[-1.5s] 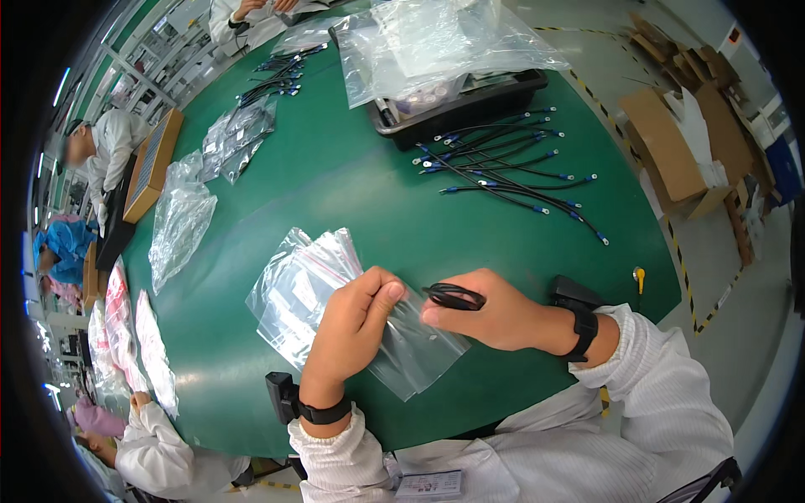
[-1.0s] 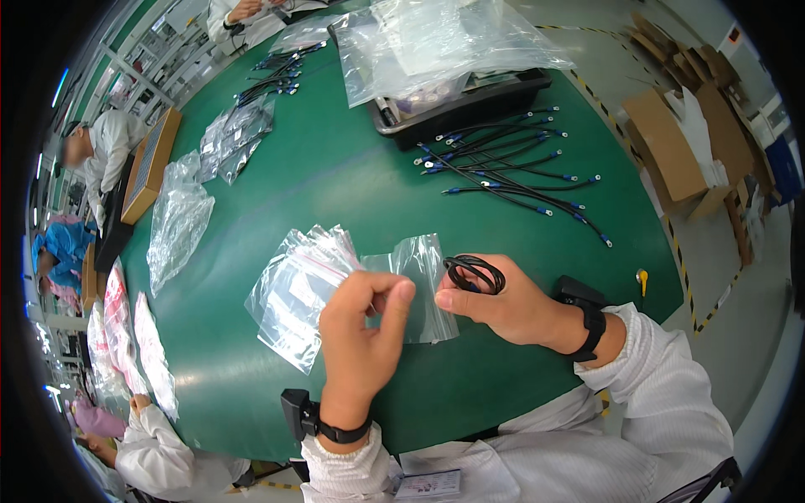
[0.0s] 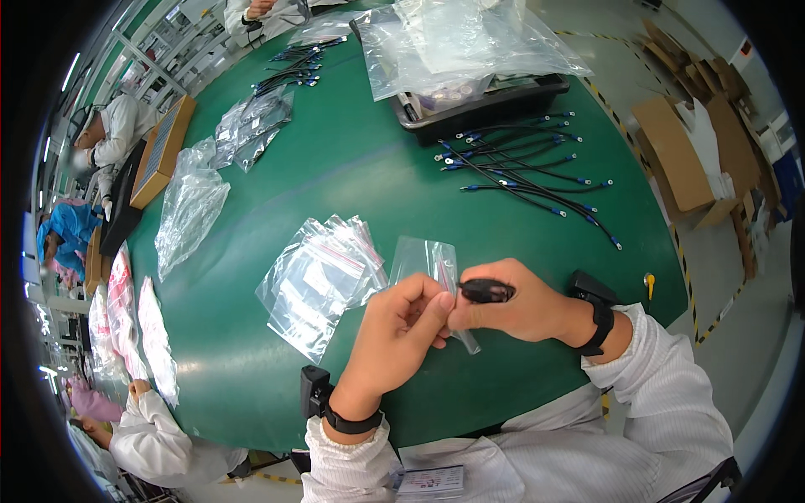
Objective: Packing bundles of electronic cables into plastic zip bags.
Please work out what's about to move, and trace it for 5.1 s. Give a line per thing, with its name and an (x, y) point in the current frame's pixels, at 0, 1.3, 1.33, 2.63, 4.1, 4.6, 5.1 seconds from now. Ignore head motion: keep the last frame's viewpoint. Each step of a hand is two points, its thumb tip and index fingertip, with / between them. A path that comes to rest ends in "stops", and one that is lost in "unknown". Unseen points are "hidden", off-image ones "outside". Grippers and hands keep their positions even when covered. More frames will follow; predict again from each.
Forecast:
bundle of black cables with blue terminals: (485, 290) (489, 276) (489, 276) (479, 287) (454, 293) (466, 290) (473, 273)
clear plastic zip bag: (428, 279) (441, 291) (442, 292) (482, 237) (416, 262) (432, 253) (450, 262)
left hand: (448, 299)/(449, 311) (449, 289)/(449, 304) (449, 288)/(448, 303) (444, 276)/(449, 271) (394, 271)/(386, 271) (434, 279)/(432, 265) (468, 303)/(483, 275)
right hand: (454, 327)/(459, 323) (461, 293)/(456, 303) (461, 292)/(457, 303) (456, 294)/(463, 286) (436, 315)/(450, 267) (482, 245)/(454, 291) (512, 215)/(476, 296)

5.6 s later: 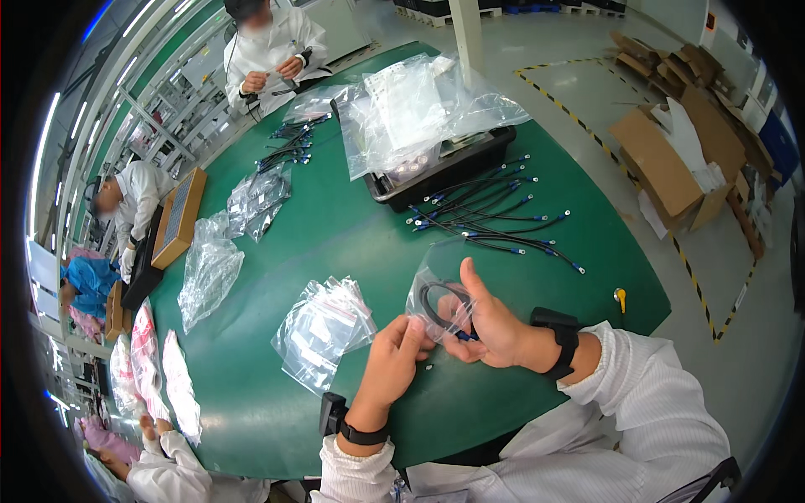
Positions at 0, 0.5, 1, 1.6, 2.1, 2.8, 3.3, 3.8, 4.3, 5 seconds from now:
bundle of black cables with blue terminals: (444, 309) (429, 324) (413, 326) (398, 321) (394, 329) (405, 323) (405, 317) (411, 282) (421, 295) (405, 313)
clear plastic zip bag: (441, 292) (410, 320) (397, 322) (382, 302) (384, 318) (397, 316) (401, 308) (410, 278) (429, 286) (400, 314)
left hand: (418, 318)/(430, 330) (417, 308)/(421, 293) (406, 315)/(405, 291) (403, 311)/(415, 288) (386, 305)/(412, 305) (418, 317)/(458, 316) (381, 300)/(445, 327) (401, 316)/(407, 342) (381, 315)/(362, 306) (387, 326)/(387, 323)
right hand: (474, 257)/(442, 324) (447, 282)/(414, 337) (432, 297)/(416, 333) (430, 312)/(431, 319) (434, 361)/(404, 303) (440, 334)/(440, 310) (441, 316)/(444, 308) (433, 296)/(447, 290) (444, 337)/(448, 330) (428, 308)/(437, 299)

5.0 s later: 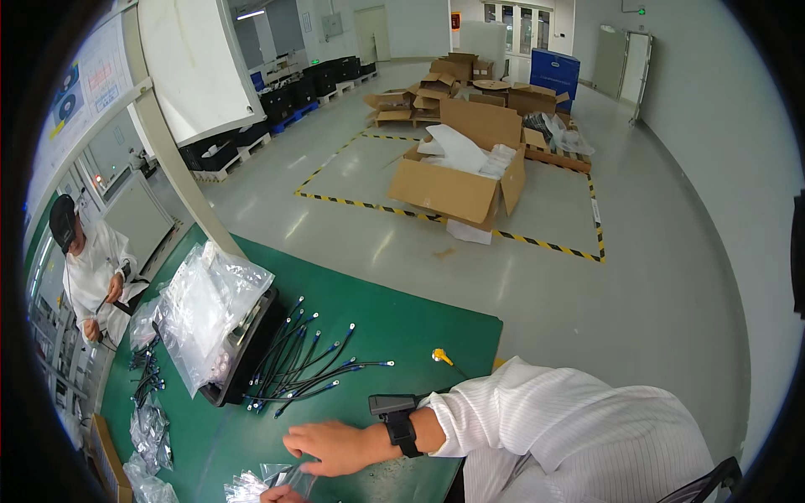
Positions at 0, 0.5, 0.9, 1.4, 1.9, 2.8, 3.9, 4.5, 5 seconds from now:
bundle of black cables with blue terminals: (292, 477) (289, 450) (289, 465) (291, 476) (301, 479) (340, 461) (350, 465) (364, 481) (370, 492)
clear plastic zip bag: (289, 479) (289, 450) (290, 467) (291, 476) (296, 476) (327, 460) (333, 463) (351, 477) (365, 492)
left hand: (287, 493)/(286, 490) (292, 493)/(281, 486) (287, 497)/(281, 490) outside (271, 496)/(263, 484) (289, 470)/(292, 470) (290, 462)/(295, 464) (312, 468)/(318, 470) (318, 473)/(321, 472)
right hand: (305, 463)/(305, 454) (308, 472)/(306, 472) (302, 455)/(296, 455) (304, 466)/(295, 462) (312, 453)/(307, 448) (295, 409)/(307, 416) (293, 414)/(305, 423) (307, 445)/(313, 445) (321, 466)/(324, 466)

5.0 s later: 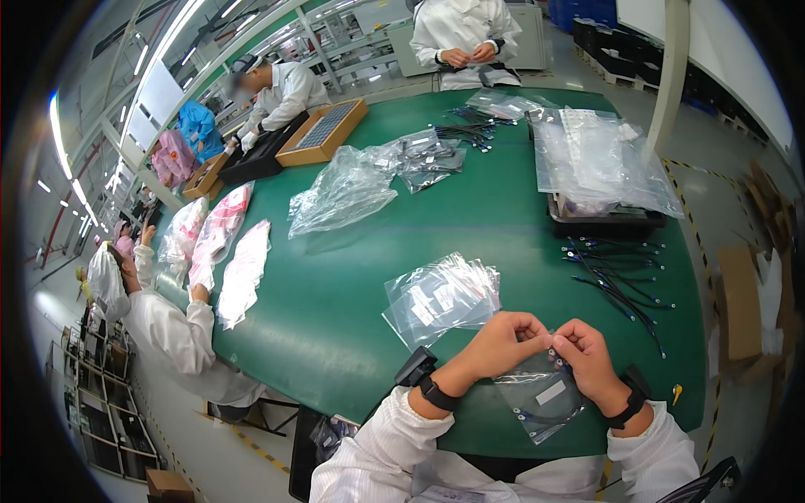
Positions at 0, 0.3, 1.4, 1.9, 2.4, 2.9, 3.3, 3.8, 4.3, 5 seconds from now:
bundle of black cables with blue terminals: (545, 394) (549, 395) (398, 435) hidden hidden hidden hidden hidden hidden hidden
clear plastic zip bag: (542, 389) (545, 389) (402, 427) hidden hidden hidden hidden hidden hidden hidden
bundle of black cables with blue terminals: hidden hidden hidden hidden (613, 284) (608, 292) (613, 285) (610, 281) (510, 319) (556, 363)
left hand: (548, 341)/(542, 341) (554, 339)/(548, 342) (393, 452)/(387, 450) (348, 440)/(343, 435) (544, 314)/(539, 321) (557, 358)/(549, 356) (558, 356)/(550, 355) (556, 341)/(553, 334) (506, 297)/(535, 296) (566, 362)/(551, 397)
right hand: (555, 340)/(554, 342) (564, 339)/(564, 341) (609, 282)/(604, 292) (627, 287)/(631, 275) (611, 303)/(620, 294) (611, 309)/(616, 304) (618, 290)/(622, 296) (620, 285)/(611, 297) (531, 352)/(523, 348) (559, 348)/(567, 351)

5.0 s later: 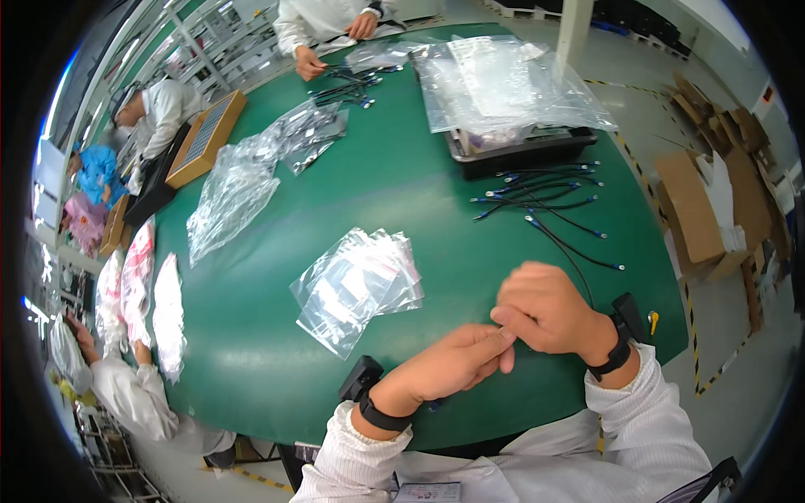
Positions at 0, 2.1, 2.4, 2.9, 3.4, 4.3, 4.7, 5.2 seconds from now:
bundle of black cables with blue terminals: (501, 333) (504, 298) (494, 307) (490, 312) (507, 296) (499, 302) (510, 292) (517, 288)
clear plastic zip bag: hidden (343, 285) (352, 291) (432, 344) (448, 307) (457, 297) (463, 306) (470, 307)
left hand: (512, 330)/(507, 370) (364, 267)/(330, 239) (350, 255)/(342, 243) (438, 294)/(436, 300) (443, 295)/(437, 292) (468, 309)/(462, 330) (464, 305)/(463, 330) (459, 304)/(465, 331)
right hand: (500, 315)/(510, 314) (467, 314)/(478, 330) (466, 320)/(477, 330) (465, 338)/(468, 340) (473, 319)/(482, 324) (470, 335)/(464, 329) (479, 325)/(480, 325) (483, 319)/(487, 325)

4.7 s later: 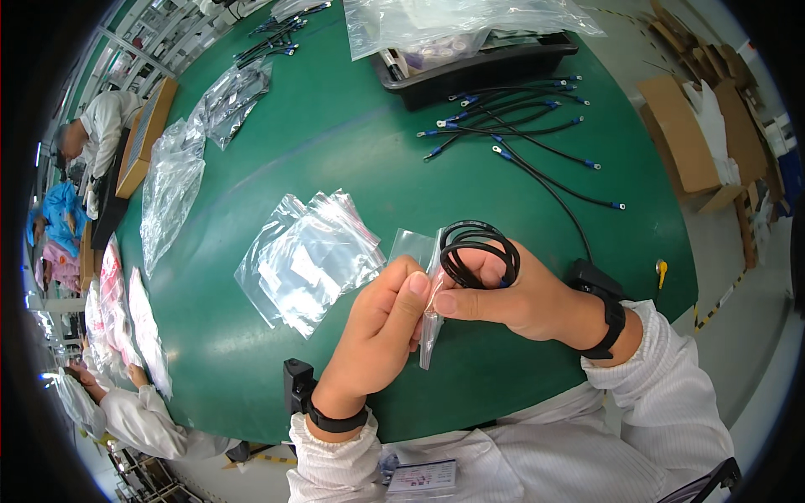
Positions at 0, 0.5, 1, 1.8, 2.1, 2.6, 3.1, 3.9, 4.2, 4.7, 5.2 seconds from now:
bundle of black cables with blue terminals: (479, 257) (487, 252) (481, 260) (486, 246) (490, 255) (481, 267) (476, 273) (497, 239) (452, 286) (464, 236) (460, 221)
clear plastic zip bag: (423, 274) (432, 275) (427, 271) (424, 255) (427, 262) (415, 252) (416, 255) (426, 272) (392, 243) (399, 223) (401, 208)
left hand: (420, 276)/(426, 306) (415, 274)/(429, 306) (412, 278)/(419, 304) (418, 276)/(432, 276) (412, 275)/(434, 286) (435, 284)/(434, 284) (438, 285)/(437, 299) (418, 294)/(419, 324) (439, 301)/(417, 307) (419, 270)/(413, 260) (395, 271)/(384, 260)
right hand: (440, 305)/(444, 302) (443, 300)/(452, 303) (439, 314)/(443, 312) (448, 285)/(458, 289) (449, 276)/(462, 297) (446, 288)/(452, 294) (445, 290)/(449, 306) (457, 253)/(470, 275) (434, 272)/(454, 241) (441, 249)/(460, 239) (456, 234)/(468, 221)

